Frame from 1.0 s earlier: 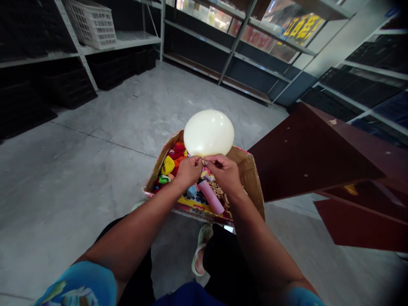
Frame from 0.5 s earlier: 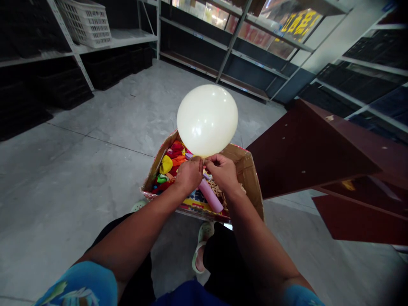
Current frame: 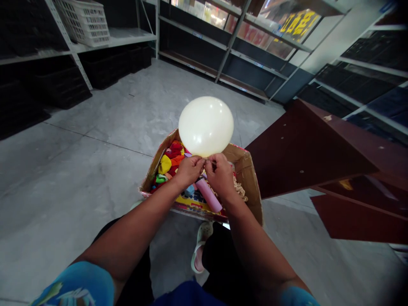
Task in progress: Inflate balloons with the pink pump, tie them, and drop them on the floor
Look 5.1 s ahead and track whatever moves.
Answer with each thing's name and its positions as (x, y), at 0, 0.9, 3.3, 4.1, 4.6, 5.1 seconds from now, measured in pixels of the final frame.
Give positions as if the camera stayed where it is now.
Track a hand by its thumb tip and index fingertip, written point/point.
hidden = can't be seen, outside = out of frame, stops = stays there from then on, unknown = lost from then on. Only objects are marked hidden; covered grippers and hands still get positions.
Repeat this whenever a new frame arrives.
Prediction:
cream white balloon: (206, 127) (211, 124) (209, 115) (248, 138) stops
orange printed balloon: (177, 162) (177, 162) (177, 162) (177, 162) (180, 160) (195, 171)
short piece of twine: (205, 163) (204, 163) (205, 156) (229, 134) hidden hidden
left hand: (206, 160)/(205, 169) (206, 162)/(206, 169) (192, 164)/(195, 164) (173, 144)/(169, 140) (178, 148)/(175, 145) (197, 158)/(203, 165)
right hand: (209, 162)/(208, 164) (206, 164)/(208, 163) (217, 153)/(214, 155) (199, 154)/(199, 154) (189, 156)/(190, 159) (197, 175)/(197, 178)

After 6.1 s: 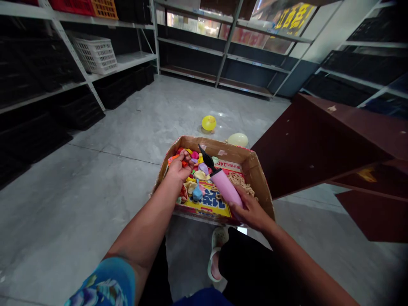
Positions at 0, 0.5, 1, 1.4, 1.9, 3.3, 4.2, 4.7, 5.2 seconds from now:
orange printed balloon: (173, 159) (177, 158) (182, 159) hidden hidden (170, 141) (160, 135) (154, 128) (164, 131)
pink hand pump: (224, 185) (221, 204) (219, 201) (218, 200) (218, 200) (218, 200) (221, 204) (217, 202) (217, 200)
left hand: (185, 152)/(184, 152) (190, 150)/(188, 151) (196, 153)/(194, 155) (193, 151)/(191, 161) (191, 151)/(193, 159) (186, 146)/(184, 158) (181, 141)/(179, 156) (175, 137)/(173, 153) (185, 141)/(181, 155)
right hand: (229, 203)/(226, 185) (230, 226)/(225, 200) (227, 220)/(223, 196) (225, 221)/(223, 198) (225, 220)/(223, 197) (222, 217)/(222, 208) (226, 222)/(225, 209) (225, 223)/(222, 205) (221, 218)/(221, 203)

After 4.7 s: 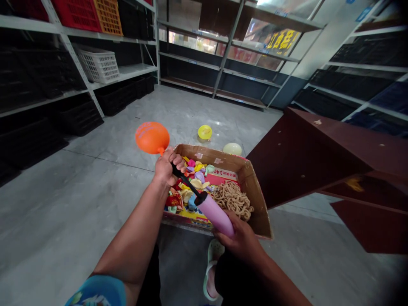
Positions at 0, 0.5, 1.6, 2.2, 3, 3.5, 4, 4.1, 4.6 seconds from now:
orange printed balloon: (152, 138) (162, 140) (170, 146) (166, 142) (163, 148) (170, 148) (165, 144) (168, 143) (155, 137)
pink hand pump: (212, 211) (212, 209) (208, 203) (218, 213) (226, 222) (214, 210) (222, 215) (215, 208) (234, 234)
left hand: (172, 146)/(169, 162) (181, 150)/(178, 164) (190, 154)/(185, 166) (184, 150)/(180, 165) (180, 149)/(176, 163) (187, 151)/(183, 165) (188, 152)/(185, 167) (191, 153)/(187, 168) (183, 149)/(180, 163)
right hand: (220, 234)/(217, 214) (216, 228)/(217, 212) (211, 223)/(214, 210) (224, 234)/(223, 219) (232, 243)/(229, 224) (218, 229)/(217, 216) (225, 235)/(224, 221) (218, 226)/(219, 216) (238, 255)/(232, 238)

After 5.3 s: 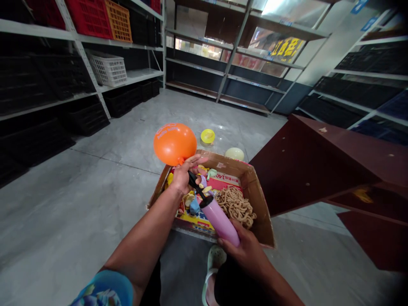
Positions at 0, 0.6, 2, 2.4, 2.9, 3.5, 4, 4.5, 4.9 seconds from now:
orange printed balloon: (175, 144) (158, 146) (151, 139) (167, 142) (149, 138) (160, 139) (159, 141) (153, 139) (155, 140)
pink hand pump: (218, 218) (211, 208) (234, 228) (210, 203) (235, 229) (218, 216) (216, 214) (224, 220) (219, 214)
left hand: (195, 163)/(200, 157) (188, 163)/(181, 166) (183, 159)/(177, 163) (190, 162)/(185, 167) (184, 160)/(178, 164) stops
right hand: (221, 240)/(221, 231) (215, 226)/(219, 214) (238, 245)/(239, 228) (214, 220)/(218, 210) (239, 246)/(237, 230) (225, 234)/(225, 217) (221, 229)/(223, 216) (230, 237)/(229, 220) (223, 229)/(224, 215)

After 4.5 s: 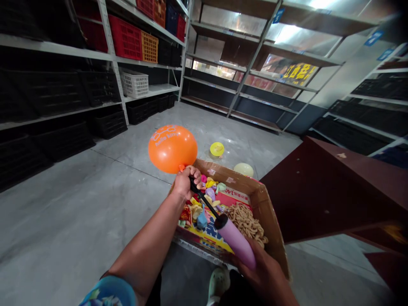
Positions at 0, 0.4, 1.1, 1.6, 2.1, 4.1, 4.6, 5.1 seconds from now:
orange printed balloon: (173, 149) (174, 150) (163, 149) (176, 153) (169, 159) (266, 164) (252, 151) (213, 165)
pink hand pump: (234, 239) (229, 231) (232, 231) (214, 206) (212, 204) (221, 221) stops
left hand: (196, 170)/(190, 174) (197, 171)/(192, 175) (193, 169)/(188, 171) (200, 173)/(196, 175) (195, 166)/(199, 180) (229, 193)/(221, 203) (224, 184)/(225, 189) (212, 175)/(212, 179)
right hand: (239, 259)/(239, 240) (233, 249)/(234, 233) (237, 251)/(238, 236) (210, 214)/(217, 190) (208, 204)/(209, 195) (227, 190)/(225, 188) (229, 197)/(225, 193) (234, 215)/(234, 217)

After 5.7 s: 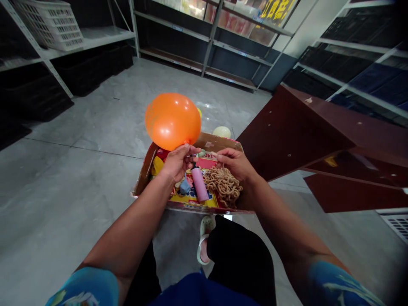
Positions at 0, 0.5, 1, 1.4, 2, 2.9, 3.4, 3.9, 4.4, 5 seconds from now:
orange printed balloon: (173, 122) (215, 144) (205, 140) (193, 127) (227, 168) (170, 117) (216, 124) (201, 137) (194, 145) (186, 143)
short piece of twine: (208, 154) (202, 161) (200, 164) (198, 162) (199, 157) (191, 161) (187, 166) (188, 160) (191, 158) (192, 158)
left hand: (191, 145)/(194, 149) (204, 160)/(205, 169) (197, 155)/(198, 162) (199, 160)/(200, 169) (203, 168)/(199, 172) (195, 157)/(192, 159) (187, 156)/(181, 159) unknown
right hand: (217, 157)/(218, 156) (203, 165)/(203, 164) (206, 165)/(204, 166) (198, 166)/(201, 164) (198, 140)/(198, 142) (186, 155)/(189, 162) (189, 161)/(194, 166) (191, 166)/(190, 169) (192, 157)/(188, 157) (195, 158)/(194, 160)

